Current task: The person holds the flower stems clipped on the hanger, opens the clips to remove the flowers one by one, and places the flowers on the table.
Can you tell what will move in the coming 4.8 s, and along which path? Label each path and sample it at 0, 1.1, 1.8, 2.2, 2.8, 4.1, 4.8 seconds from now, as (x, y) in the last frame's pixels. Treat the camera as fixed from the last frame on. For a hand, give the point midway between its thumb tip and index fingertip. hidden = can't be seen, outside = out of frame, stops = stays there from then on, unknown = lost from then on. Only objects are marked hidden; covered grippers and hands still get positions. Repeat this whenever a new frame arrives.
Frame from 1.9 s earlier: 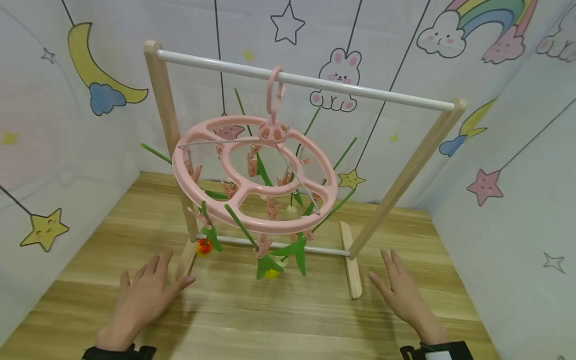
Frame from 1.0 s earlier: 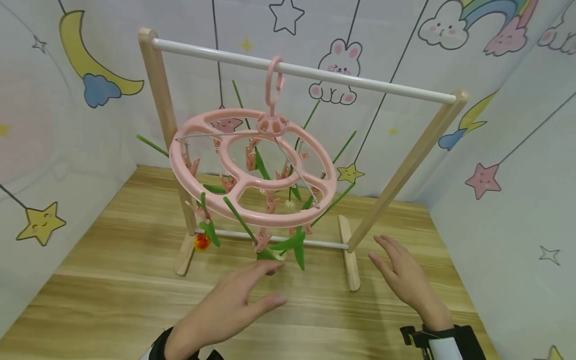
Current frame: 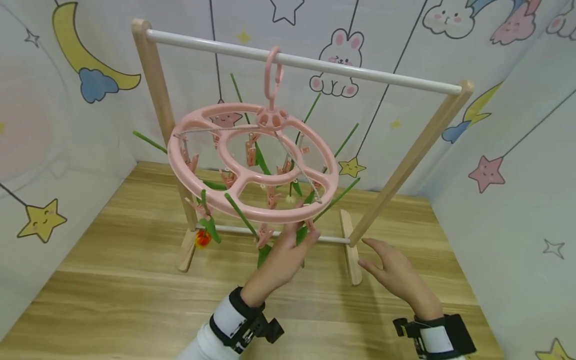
cream white tulip: (314, 220) (305, 228) (304, 229) (306, 230) (304, 230) (302, 229) (347, 220)
left hand: (308, 212) (298, 229) (294, 232) (299, 223) (296, 214) (294, 220) (287, 215)
right hand: (355, 248) (341, 218) (335, 211) (341, 203) (329, 210) (313, 216) (367, 196)

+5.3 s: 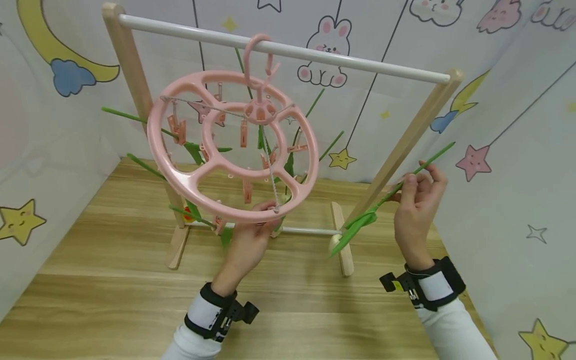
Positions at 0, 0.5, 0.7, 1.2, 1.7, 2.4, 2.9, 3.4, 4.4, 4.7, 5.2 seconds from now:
cream white tulip: (385, 200) (402, 193) (405, 190) (411, 202) (397, 217) (373, 245) (369, 248) (367, 248) (364, 252) (363, 251) (364, 257)
right hand: (408, 169) (419, 155) (416, 151) (408, 150) (391, 173) (363, 205) (357, 211) (353, 220) (350, 229) (354, 222) (356, 242)

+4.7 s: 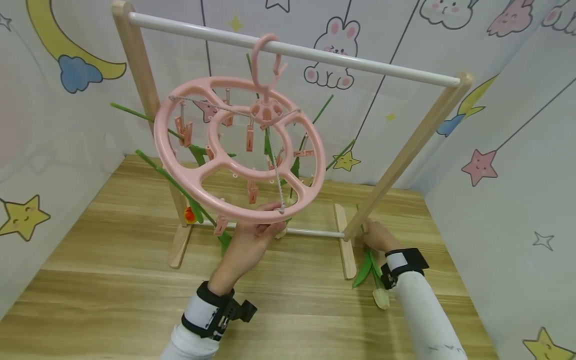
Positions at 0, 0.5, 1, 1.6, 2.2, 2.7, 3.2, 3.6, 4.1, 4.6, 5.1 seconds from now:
pale pink tulip: (313, 181) (313, 181) (313, 181) (326, 186) (325, 194) (323, 202) (308, 213) (302, 220) (298, 223) stops
left hand: (279, 214) (280, 214) (281, 213) (293, 226) (300, 235) (297, 221) (289, 208) stops
right hand: (358, 224) (359, 245) (318, 204) (311, 190) (307, 201) (297, 210) (284, 220) (280, 227) (297, 219) (324, 200) (325, 194)

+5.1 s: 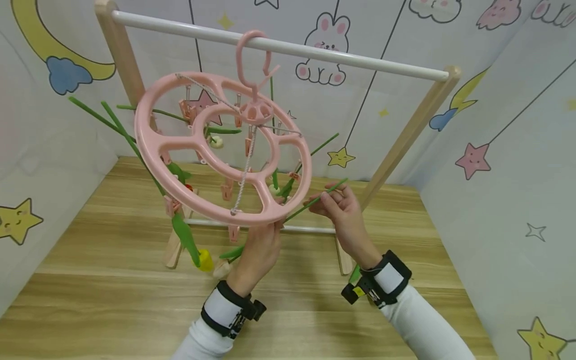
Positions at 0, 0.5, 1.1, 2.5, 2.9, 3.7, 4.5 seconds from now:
pale pink tulip: (284, 221) (284, 220) (286, 219) (287, 217) (287, 216) (282, 220) (322, 209)
right hand: (318, 191) (324, 187) (324, 184) (312, 190) (302, 198) (300, 200) (337, 183)

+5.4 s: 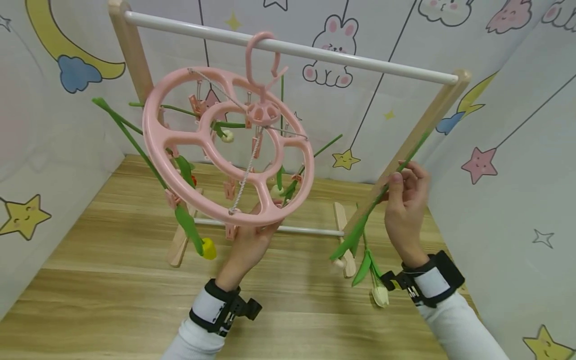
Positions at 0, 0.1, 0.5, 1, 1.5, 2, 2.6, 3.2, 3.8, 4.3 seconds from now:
pale pink tulip: (376, 202) (381, 202) (403, 200) (409, 198) (403, 198) (389, 218) (377, 238) (373, 244) (368, 247) (366, 250)
right hand: (391, 169) (398, 167) (424, 163) (429, 158) (413, 160) (394, 175) (375, 194) (366, 208) (363, 215) (357, 226)

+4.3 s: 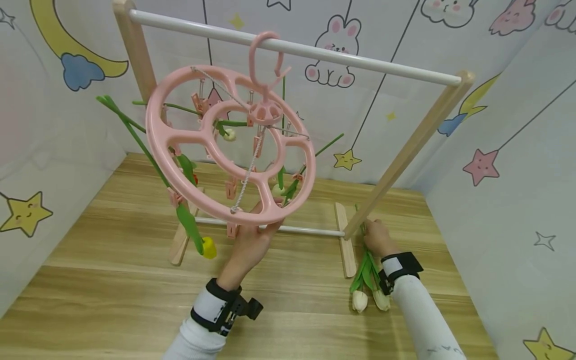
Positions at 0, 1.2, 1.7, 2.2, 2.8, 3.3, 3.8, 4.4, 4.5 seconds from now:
pink round clip hanger: (235, 143) (235, 145) (238, 151) (241, 151) (241, 152) (243, 155) (245, 157) (239, 155) (239, 153)
pale pink tulip: (367, 250) (366, 253) (365, 262) stops
white tulip with green stem: (300, 174) (300, 174) (300, 174) (300, 174) (312, 188) (315, 193) (322, 199) (311, 220) (309, 221)
left hand: (279, 208) (281, 210) (283, 217) (284, 219) (285, 218) (284, 223) (287, 226) stops
right hand: (358, 227) (363, 228) (347, 248) (310, 187) (306, 187) (308, 191) (310, 195) (296, 218) (293, 219)

